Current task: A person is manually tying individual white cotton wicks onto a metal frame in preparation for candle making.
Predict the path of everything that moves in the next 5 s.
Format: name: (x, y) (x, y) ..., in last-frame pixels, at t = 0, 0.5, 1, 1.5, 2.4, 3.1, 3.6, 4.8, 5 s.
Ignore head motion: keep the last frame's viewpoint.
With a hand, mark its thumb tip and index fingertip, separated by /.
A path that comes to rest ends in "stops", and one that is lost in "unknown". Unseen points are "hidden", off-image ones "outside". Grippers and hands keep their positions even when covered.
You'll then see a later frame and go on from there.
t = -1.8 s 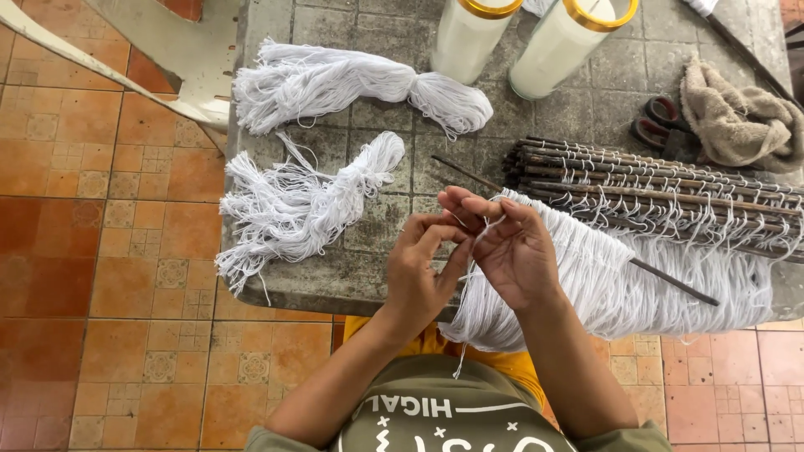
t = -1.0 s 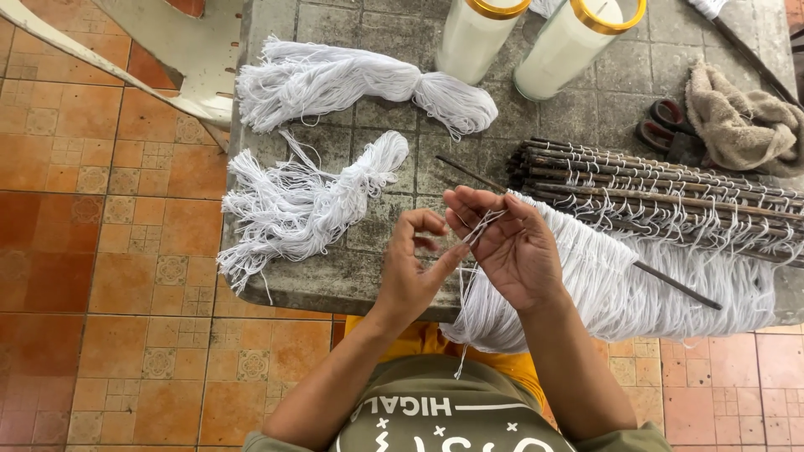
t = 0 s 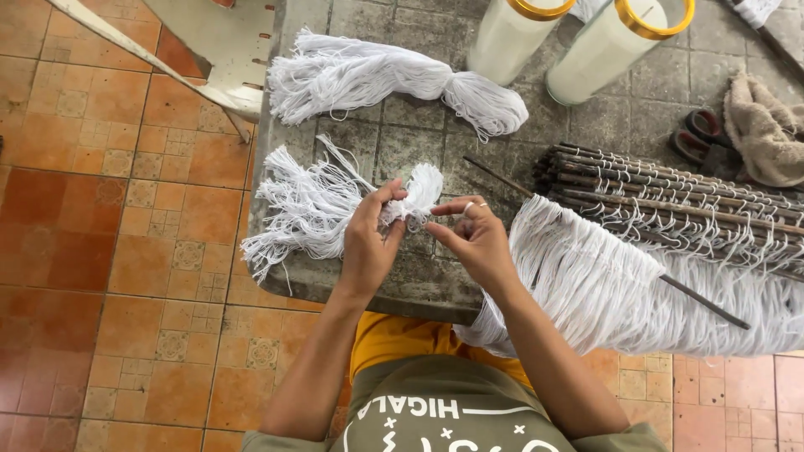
loose, frayed bundle of white wicks: (329, 211) (334, 210) (329, 207) (338, 193) stops
white cotton wick strands: (471, 211) (466, 191) (515, 213) (492, 261) (505, 249) (497, 216) (493, 218) (587, 278) (581, 278)
left hand: (408, 218)/(401, 180) (407, 219)/(408, 187) (404, 210)/(408, 186) (433, 205)/(453, 159) (421, 222)/(428, 210) (487, 216)/(483, 227) (482, 222)/(479, 230) (268, 153)/(272, 153) (440, 177)/(440, 137)
right hand: (430, 228)/(437, 212) (435, 198)/(433, 188) (582, 224)/(593, 237) (607, 286)/(597, 286) (551, 201)/(555, 185) (506, 217)/(490, 224) (503, 219)/(497, 218) (792, 235)/(791, 236) (590, 250)/(590, 251)

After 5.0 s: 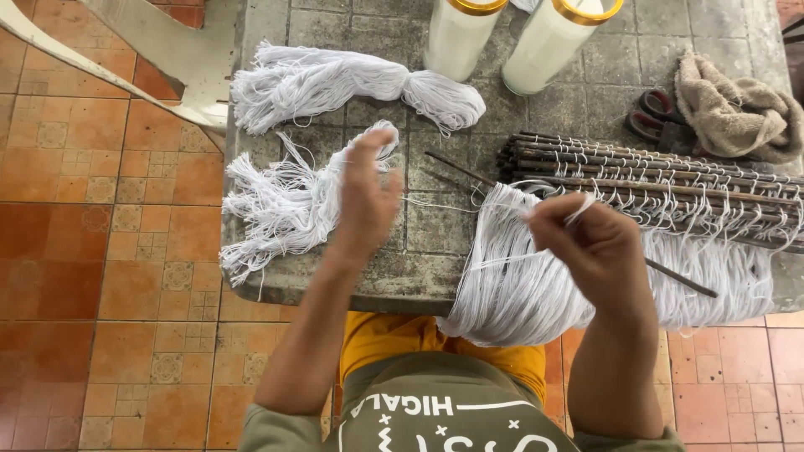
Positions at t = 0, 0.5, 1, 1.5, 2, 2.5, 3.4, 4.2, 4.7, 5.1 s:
white cotton wick strands: (528, 254) (520, 226) (492, 226) (539, 244) (561, 241) (456, 245) (418, 242) (429, 240) (426, 239) (423, 249)
left hand: (396, 172)/(391, 134) (428, 235)/(438, 249) (403, 240)/(403, 234) (369, 239)/(360, 241) (480, 271)/(496, 274) (345, 245)/(346, 233) (377, 219)/(373, 200) (421, 249)/(408, 239) (425, 255)/(427, 251) (428, 256)/(427, 274)
right hand: (533, 226)/(532, 227) (601, 185)/(600, 183) (561, 182)/(562, 183) (758, 235)/(738, 222) (613, 218)/(617, 213) (520, 204)/(532, 199) (400, 253)/(400, 247) (418, 256)/(419, 251) (439, 242)/(426, 246) (430, 247)/(425, 250)

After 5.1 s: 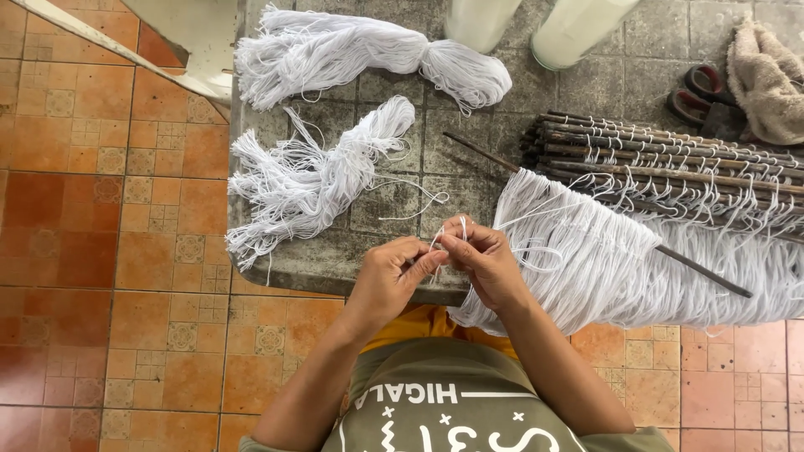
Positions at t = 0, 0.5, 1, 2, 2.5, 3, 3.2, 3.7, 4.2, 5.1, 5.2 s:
white cotton wick strands: (438, 241) (439, 244) (436, 247) (488, 203) (433, 206) (427, 227) (437, 241) (412, 250) (473, 229) (455, 231) (455, 231)
left hand: (443, 251)/(441, 269) (439, 245)/(435, 284) (437, 246)/(437, 288) (352, 240)/(350, 208) (301, 190)/(306, 192) (410, 232)/(406, 227) (426, 266)/(427, 266) (452, 240)/(459, 230) (459, 232)/(454, 234) (431, 214)/(442, 225) (426, 214)/(438, 223)
right hand: (445, 238)/(440, 241) (438, 236)/(435, 242) (434, 247)/(425, 248) (667, 163)/(667, 167) (529, 227)/(534, 213) (430, 236)/(436, 229) (435, 232)/(438, 226) (458, 246)/(464, 236) (462, 232)/(470, 225) (475, 215)/(462, 232) (472, 225)/(462, 235)

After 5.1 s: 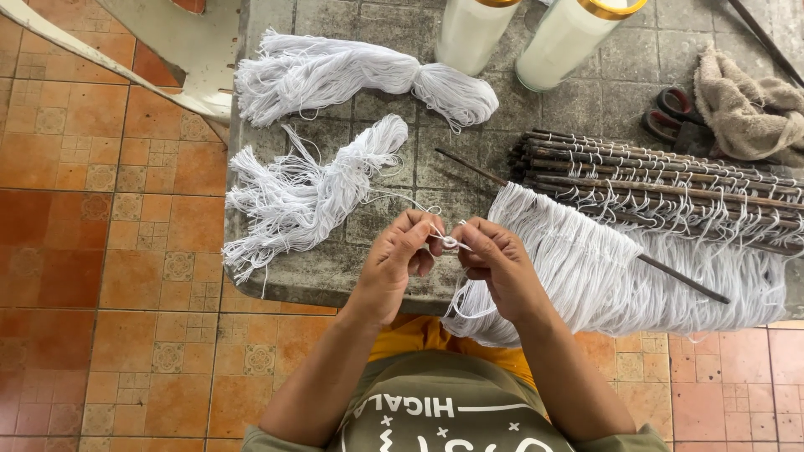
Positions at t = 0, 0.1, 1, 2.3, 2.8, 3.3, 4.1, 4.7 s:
white cotton wick strands: (448, 241) (448, 241) (447, 240) (475, 249) (476, 245) (485, 253) (486, 273) (481, 278)
white cotton wick: (415, 203) (415, 203) (415, 203) (415, 203) (415, 203) (415, 203) (419, 232) (435, 249)
left hand: (425, 224)/(436, 235) (421, 224)/(433, 233) (426, 237)/(424, 242) (454, 235)/(454, 229) (477, 248)/(476, 241) (452, 265)/(453, 277) (481, 279)/(481, 276) (427, 266)/(424, 261)
right hand: (467, 226)/(455, 243) (464, 235)/(455, 245) (441, 256)/(441, 263) (505, 221)/(459, 212) (477, 257)/(438, 272) (615, 227)/(566, 226) (480, 280)/(479, 269) (485, 262)/(482, 256)

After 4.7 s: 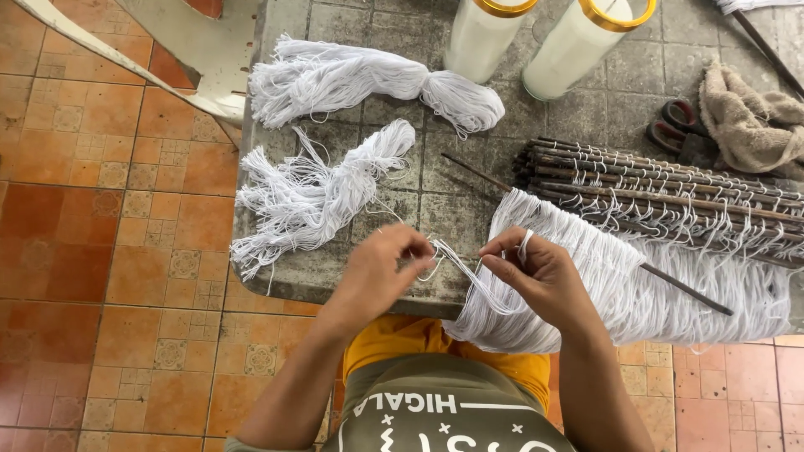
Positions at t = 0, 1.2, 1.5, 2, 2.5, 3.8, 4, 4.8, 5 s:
white cotton wick strands: (484, 279) (588, 266) (650, 262) (581, 231) (487, 238) (476, 235) (472, 238) (479, 229) (580, 178)
white cotton wick: (440, 249) (469, 251) (479, 221) (463, 220) (424, 223) (444, 243) (443, 251) (444, 232) (474, 211)
left hand: (431, 266)/(429, 261) (439, 252)/(452, 245) (430, 235)/(435, 232) (407, 229)/(410, 216) (373, 231)/(368, 229) (431, 239)/(428, 234) (437, 237)/(432, 230) (435, 241)/(447, 216) (398, 237)/(418, 249)
right hand: (489, 264)/(486, 257) (733, 246)/(732, 270) (706, 248)/(701, 254) (539, 241)/(542, 235) (459, 256)/(458, 257) (447, 247)/(441, 248) (440, 255)/(441, 251) (442, 245)/(443, 239) (564, 188)/(558, 192)

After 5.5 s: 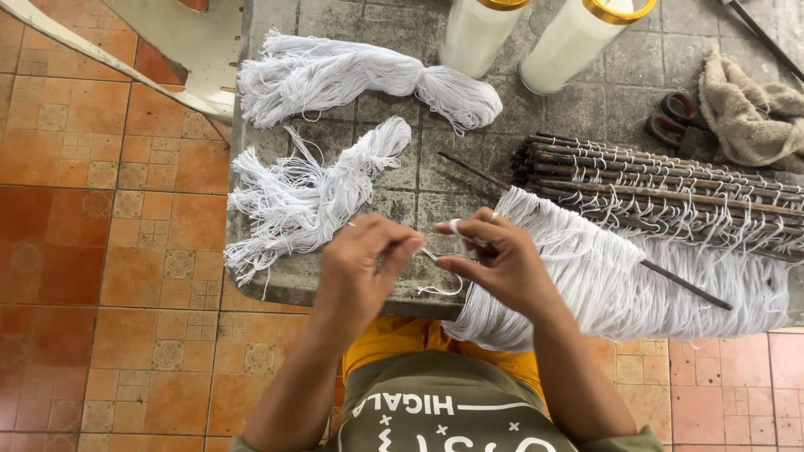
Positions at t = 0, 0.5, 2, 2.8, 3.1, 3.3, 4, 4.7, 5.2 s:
white cotton wick strands: (455, 226) (550, 195) (523, 223) (499, 222) (488, 225) (479, 230) (482, 225) (488, 223) (469, 237)
white cotton wick: (440, 266) (444, 264) (438, 267) (468, 244) (465, 241) (467, 246) (466, 241) (467, 244) (449, 248)
left hand: (416, 238)/(417, 242) (408, 236)/(415, 233) (488, 278)/(479, 276) (468, 239)/(467, 241) (451, 232)/(452, 231) (459, 233)/(458, 233) (446, 223)/(448, 231) (456, 233)/(457, 241) (439, 233)/(439, 233)
right hand: (443, 269)/(446, 242) (525, 207)/(526, 223) (482, 232)/(487, 228) (486, 231)/(477, 242) (484, 229)/(474, 242) (492, 226)/(463, 240) (476, 234)/(465, 239) (476, 231)/(456, 227) (459, 251)/(458, 265)

